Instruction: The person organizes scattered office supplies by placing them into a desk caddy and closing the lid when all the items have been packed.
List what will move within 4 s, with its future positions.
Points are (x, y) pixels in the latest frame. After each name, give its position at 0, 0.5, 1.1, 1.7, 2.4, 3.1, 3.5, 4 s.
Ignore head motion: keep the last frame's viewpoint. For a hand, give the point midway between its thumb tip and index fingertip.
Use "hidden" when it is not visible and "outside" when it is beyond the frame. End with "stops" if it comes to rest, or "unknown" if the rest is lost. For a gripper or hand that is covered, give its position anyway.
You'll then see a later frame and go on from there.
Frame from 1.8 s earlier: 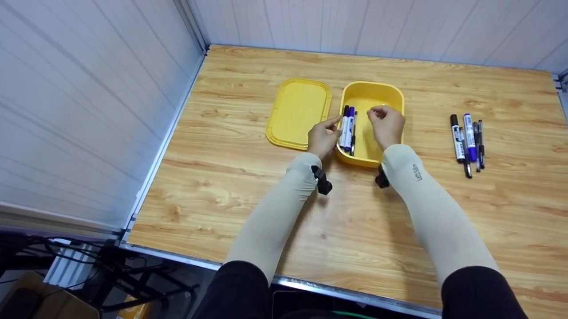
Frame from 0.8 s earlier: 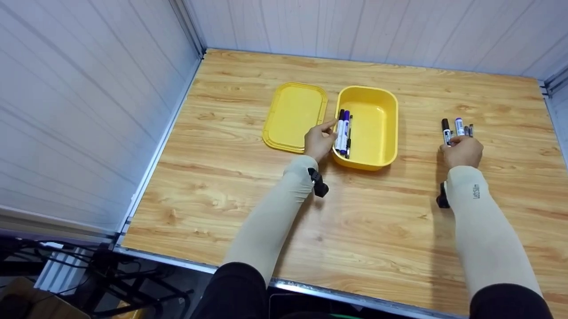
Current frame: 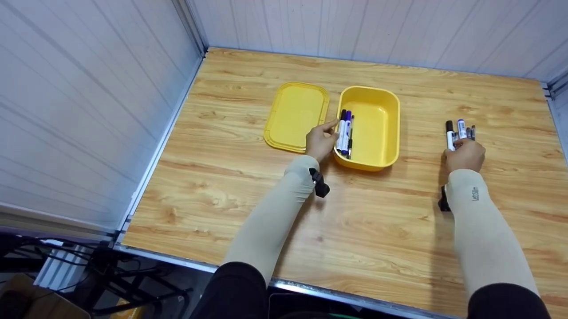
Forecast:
white marker with black cap: (451, 143) (451, 143) (450, 137) (448, 136) (444, 135) (434, 130) (429, 130) (419, 128)
right hand: (446, 145) (445, 145) (445, 138) (446, 135) (443, 134) (431, 130) (427, 129) (416, 128)

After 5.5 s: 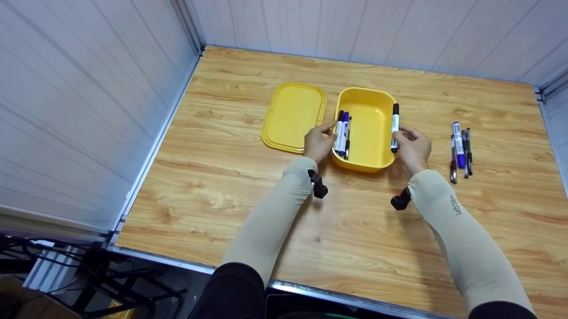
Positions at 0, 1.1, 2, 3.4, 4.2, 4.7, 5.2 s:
white marker with black cap: (395, 128) (373, 125) (357, 134) (352, 137) stops
right hand: (393, 128) (369, 126) (354, 134) (390, 111) (452, 152) (446, 155) (447, 154)

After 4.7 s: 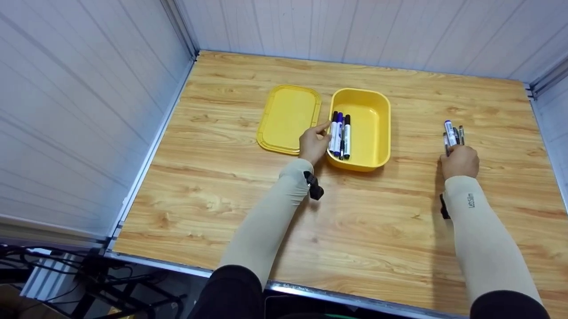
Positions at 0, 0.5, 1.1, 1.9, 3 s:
thin black gel pen: (446, 152) (445, 151) (433, 146) (429, 142) (414, 136)
right hand: (440, 153) (441, 152) (429, 138) (426, 133) (411, 127)

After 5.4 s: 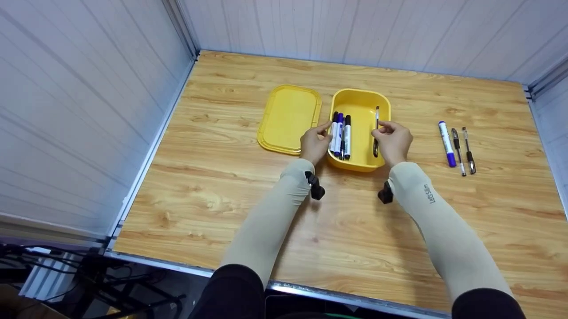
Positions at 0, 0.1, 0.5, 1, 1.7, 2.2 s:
thin black gel pen: (376, 132) (372, 133) (368, 132) (360, 136) (353, 139) (353, 139)
right hand: (373, 126) (370, 126) (364, 126) (356, 130) (350, 133) (349, 132)

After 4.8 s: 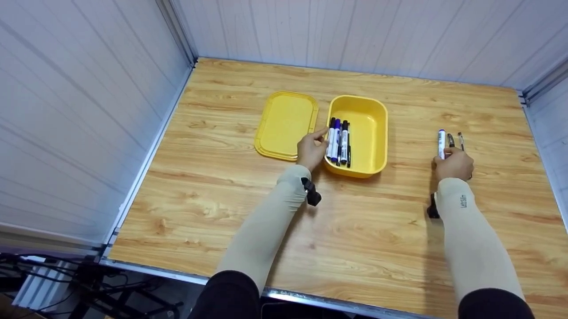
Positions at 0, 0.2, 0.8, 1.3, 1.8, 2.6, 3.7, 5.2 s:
white marker with blue cap: (441, 151) (441, 151) (440, 149) (439, 149) (440, 151) (437, 147) (427, 140) (410, 135)
right hand: (436, 151) (437, 151) (437, 150) (437, 149) (438, 150) (435, 146) (425, 140) (407, 136)

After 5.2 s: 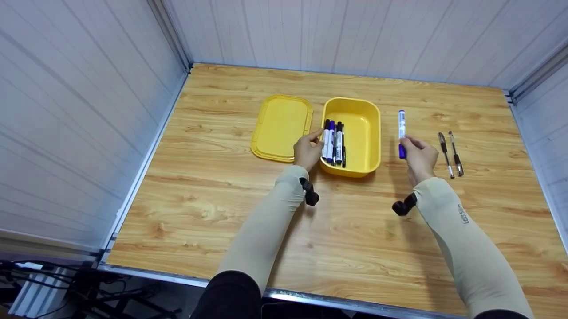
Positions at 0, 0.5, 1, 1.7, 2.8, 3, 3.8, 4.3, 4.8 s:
white marker with blue cap: (402, 135) (396, 133) (390, 134) (381, 135) (366, 135) (358, 137) (353, 141) (350, 144) (348, 145)
right hand: (399, 135) (393, 135) (387, 134) (377, 136) (363, 137) (356, 139) (349, 142) (345, 145) (345, 146)

